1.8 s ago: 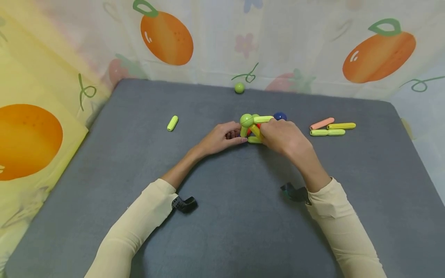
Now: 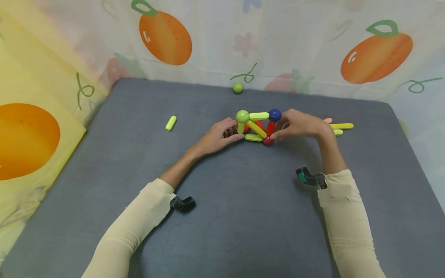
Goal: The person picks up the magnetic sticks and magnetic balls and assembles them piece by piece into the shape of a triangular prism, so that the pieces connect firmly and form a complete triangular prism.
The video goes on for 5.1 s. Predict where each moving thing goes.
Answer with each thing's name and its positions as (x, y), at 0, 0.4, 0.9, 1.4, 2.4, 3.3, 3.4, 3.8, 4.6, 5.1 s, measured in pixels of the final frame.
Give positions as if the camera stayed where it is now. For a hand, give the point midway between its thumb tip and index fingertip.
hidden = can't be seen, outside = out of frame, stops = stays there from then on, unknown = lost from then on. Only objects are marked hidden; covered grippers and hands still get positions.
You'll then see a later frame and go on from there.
magnetic stick and ball structure: (257, 127) (256, 126) (256, 126) (250, 122) (247, 130) (251, 128) stops
long yellow magnetic stick: (257, 129) (255, 128) (255, 128) (247, 123) (247, 123) (250, 121) stops
left hand: (236, 135) (235, 135) (235, 134) (231, 126) (232, 127) (233, 128) stops
right hand: (268, 136) (259, 135) (259, 135) (258, 148) (254, 132) (257, 131) (257, 131) (259, 132) (263, 128) (315, 135)

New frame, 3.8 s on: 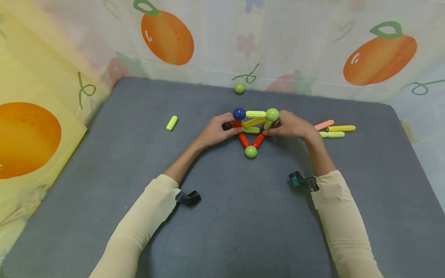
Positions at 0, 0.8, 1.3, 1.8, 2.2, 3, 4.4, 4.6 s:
short lime magnetic stick: (323, 134) (323, 134) (323, 134) (319, 132) (315, 121) (252, 143) stops
right hand: (260, 132) (265, 129) (317, 136) (314, 135) (309, 130) (248, 146) unknown

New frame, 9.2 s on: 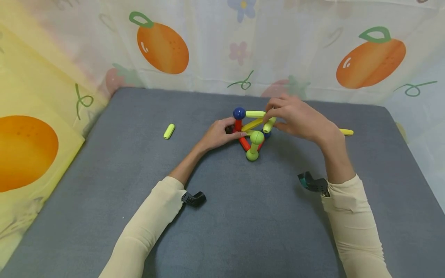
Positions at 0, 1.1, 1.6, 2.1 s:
left hand: (235, 133) (235, 134) (236, 131) (166, 130)
right hand: (265, 126) (268, 128) (260, 136) (260, 136)

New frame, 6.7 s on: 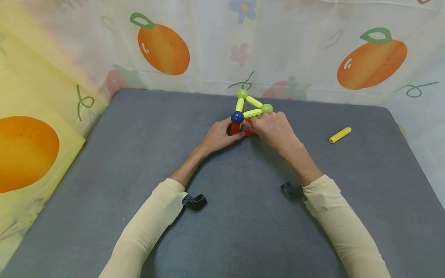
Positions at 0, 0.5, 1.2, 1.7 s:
magnetic stick and ball structure: (248, 114) (249, 116) (257, 117) (256, 118)
short lime magnetic stick: hidden (264, 121) (241, 127) (241, 128)
green magnetic ball: (267, 109) (267, 109) (243, 118) (243, 118)
short lime magnetic stick: (254, 102) (254, 102) (260, 116) (259, 116)
right hand: (248, 128) (264, 133) (248, 148) (293, 137)

